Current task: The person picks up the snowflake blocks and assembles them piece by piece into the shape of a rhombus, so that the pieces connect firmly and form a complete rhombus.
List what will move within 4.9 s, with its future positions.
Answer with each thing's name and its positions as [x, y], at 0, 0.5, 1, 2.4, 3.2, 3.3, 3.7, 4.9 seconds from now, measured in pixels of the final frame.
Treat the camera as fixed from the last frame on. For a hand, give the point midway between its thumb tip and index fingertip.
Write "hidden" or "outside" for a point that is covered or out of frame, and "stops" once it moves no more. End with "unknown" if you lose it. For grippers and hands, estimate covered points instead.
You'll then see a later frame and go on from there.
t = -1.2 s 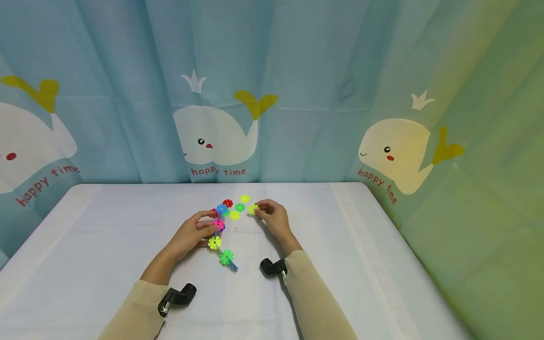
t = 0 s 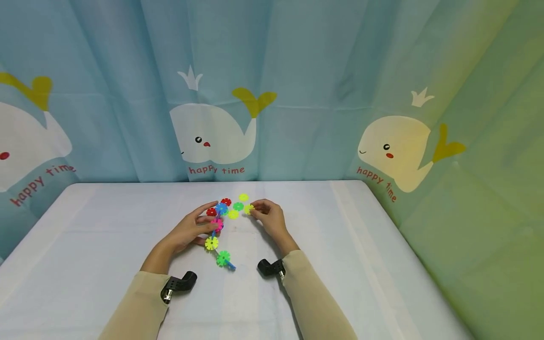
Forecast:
yellow snowflake block: [249, 210] [248, 210] [243, 211] [238, 213] [237, 215] [237, 216] [237, 216] [232, 214]
right hand: [261, 209] [259, 209] [256, 210] [251, 214] [250, 217] [249, 217] [249, 218] [260, 209]

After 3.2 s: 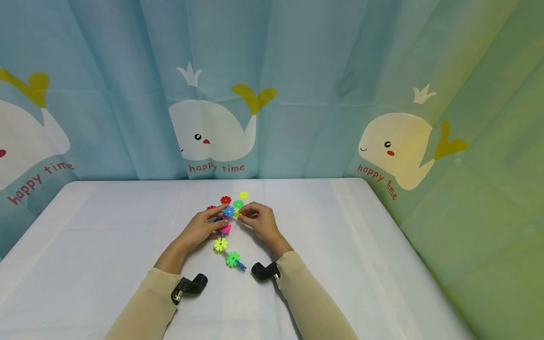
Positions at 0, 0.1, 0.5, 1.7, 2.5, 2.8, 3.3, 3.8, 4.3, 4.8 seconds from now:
yellow snowflake block: [244, 195] [244, 195] [244, 195] [244, 195] [243, 195] [243, 195] [246, 194] [250, 196] [252, 204] [250, 214]
right hand: [250, 215] [249, 215] [249, 216] [260, 207] [255, 193] [254, 194] [256, 196] [262, 194] [264, 202] [263, 212]

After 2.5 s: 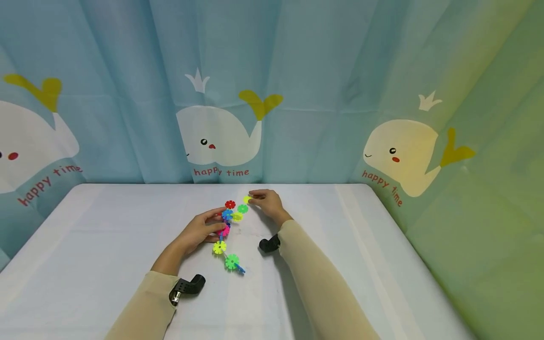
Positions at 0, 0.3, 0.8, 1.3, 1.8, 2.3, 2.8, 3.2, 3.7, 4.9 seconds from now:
yellow snowflake block: [247, 199] [247, 199] [250, 198] [254, 201] [256, 209] [254, 218] [253, 220] [250, 222] stops
right hand: [260, 197] [258, 199] [260, 200] [266, 199] [268, 206] [267, 216] [266, 218] [262, 219] stops

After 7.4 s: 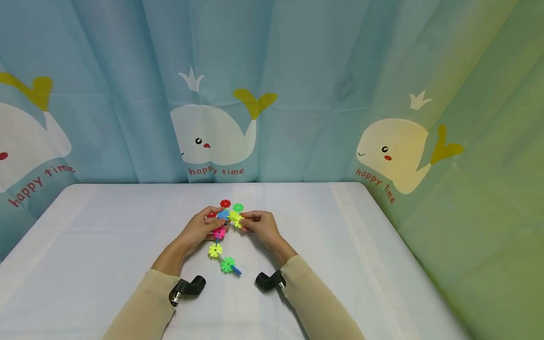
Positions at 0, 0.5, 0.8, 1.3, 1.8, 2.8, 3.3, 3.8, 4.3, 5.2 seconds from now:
chain of colorful snowflake blocks: [219, 234] [220, 233] [219, 233] [219, 233] [214, 231] [207, 229] stops
yellow snowflake block: [233, 215] [232, 215] [232, 216] [231, 216] [227, 215] [220, 214] stops
yellow snowflake block: [237, 221] [237, 221] [238, 221] [237, 220] [233, 218] [227, 217] stops
green snowflake block: [238, 207] [238, 207] [238, 207] [238, 207] [238, 207] [238, 207] [238, 207] [241, 207] [242, 209] [243, 219]
left hand: [234, 215] [235, 214] [233, 215] [231, 215] [227, 213] [221, 212] stops
right hand: [250, 219] [251, 218] [251, 218] [252, 218] [252, 218] [254, 205] [249, 206] [252, 208] [254, 209] [255, 217]

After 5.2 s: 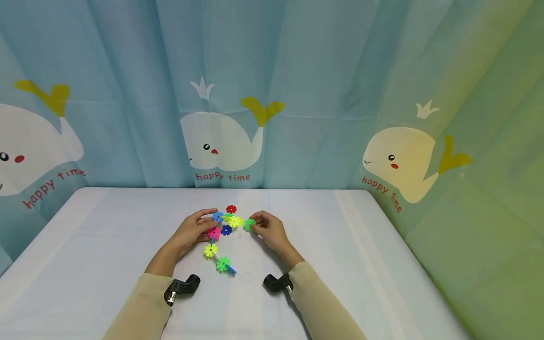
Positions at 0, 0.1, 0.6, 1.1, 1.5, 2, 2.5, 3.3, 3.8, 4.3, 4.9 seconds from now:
left hand: [227, 216] [226, 216] [228, 216] [230, 216] [231, 216] stops

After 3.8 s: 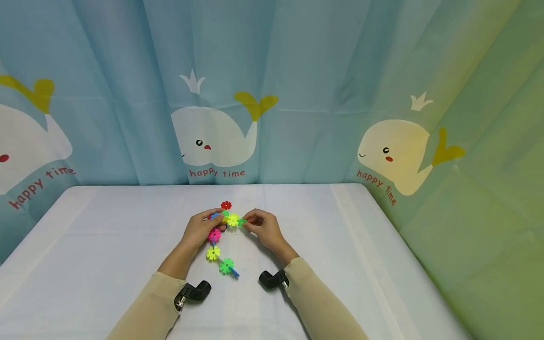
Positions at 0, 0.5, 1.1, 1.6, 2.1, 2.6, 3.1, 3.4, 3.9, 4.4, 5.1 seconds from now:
chain of colorful snowflake blocks: [215, 236] [215, 236] [212, 235] [206, 233] stops
yellow snowflake block: [226, 218] [226, 218] [222, 218] [214, 215] stops
yellow snowflake block: [233, 221] [233, 220] [229, 219] [222, 216] stops
green snowflake block: [241, 222] [241, 220] [240, 219] [232, 216] [230, 214] stops
left hand: [234, 213] [234, 213] [229, 213] [222, 210] stops

